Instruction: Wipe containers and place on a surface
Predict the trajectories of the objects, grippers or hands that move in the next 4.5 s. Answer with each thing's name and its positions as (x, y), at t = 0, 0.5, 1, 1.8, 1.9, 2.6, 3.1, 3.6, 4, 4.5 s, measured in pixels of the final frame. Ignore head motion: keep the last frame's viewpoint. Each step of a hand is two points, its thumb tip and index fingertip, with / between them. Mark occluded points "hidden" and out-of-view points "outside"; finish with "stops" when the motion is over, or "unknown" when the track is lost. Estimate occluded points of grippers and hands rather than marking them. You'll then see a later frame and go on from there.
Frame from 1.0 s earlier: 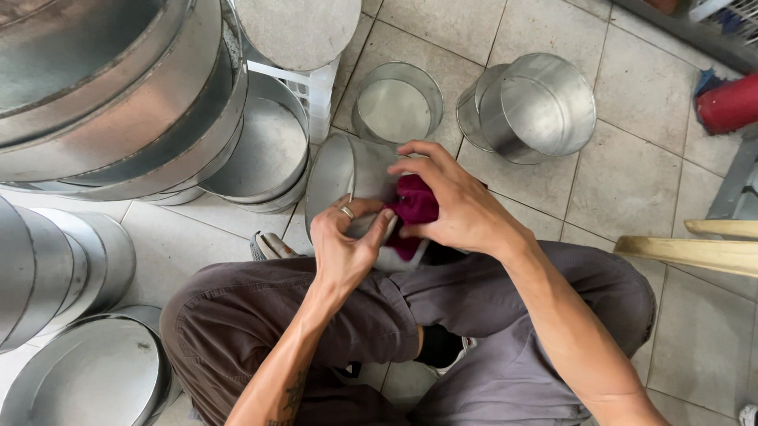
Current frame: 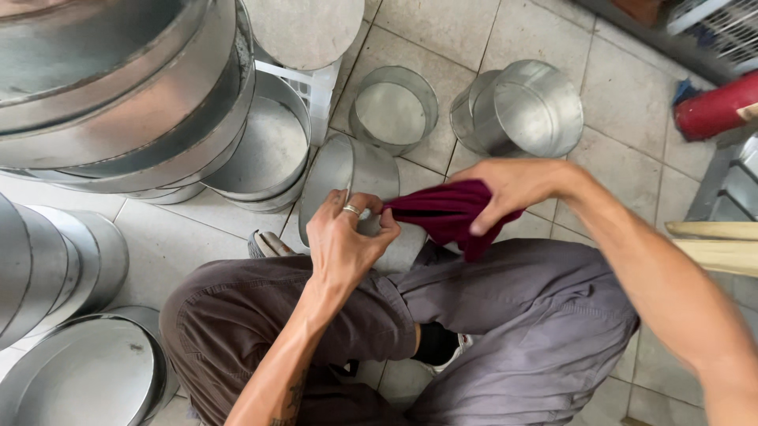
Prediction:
round metal pan: (364, 199) (357, 211) (373, 206) (357, 206) (356, 205) (370, 209) (373, 211) (375, 209) (375, 204) (384, 206)
magenta cloth: (456, 214) (506, 192) (472, 199) (451, 153) (449, 154) (460, 135) (435, 184) (385, 194) (381, 218) (433, 180)
left hand: (385, 213)/(376, 211) (388, 201)/(378, 203) (416, 226)/(411, 212) (351, 212)/(347, 182) (348, 206)/(345, 186) (352, 180)/(353, 180) (354, 194)/(364, 172) (364, 205)/(379, 193) (359, 192)/(374, 193) (385, 202)/(386, 194)
right hand: (474, 239)/(444, 207) (534, 179)/(474, 131) (473, 215)/(439, 176) (446, 97)/(447, 84) (442, 97)/(443, 84) (462, 71)/(466, 50) (450, 167)/(435, 147) (367, 208)/(374, 177) (367, 222)/(372, 207) (409, 163)/(429, 141)

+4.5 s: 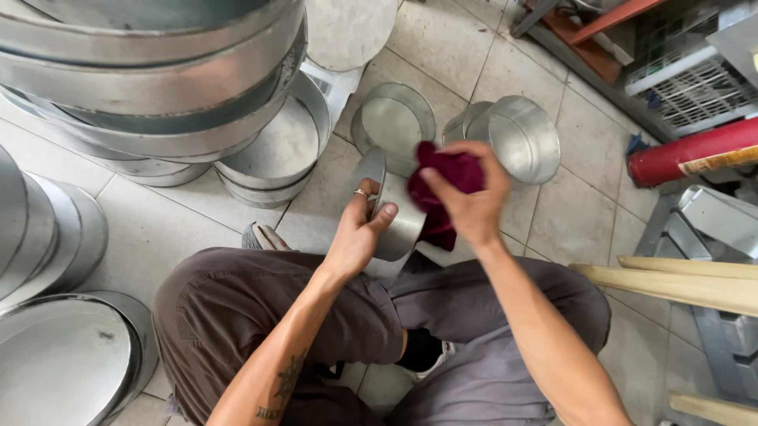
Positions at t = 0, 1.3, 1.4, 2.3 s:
round metal pan: (391, 211) (397, 218) (405, 221) (400, 231)
magenta cloth: (444, 189) (413, 224) (433, 201) (459, 214)
left hand: (392, 207)/(393, 200) (389, 216)/(395, 209) (393, 219)/(399, 217) (399, 224)/(395, 240)
right hand: (423, 172)/(445, 153) (421, 203)/(399, 183) (448, 170)/(420, 158) (416, 208)/(403, 194)

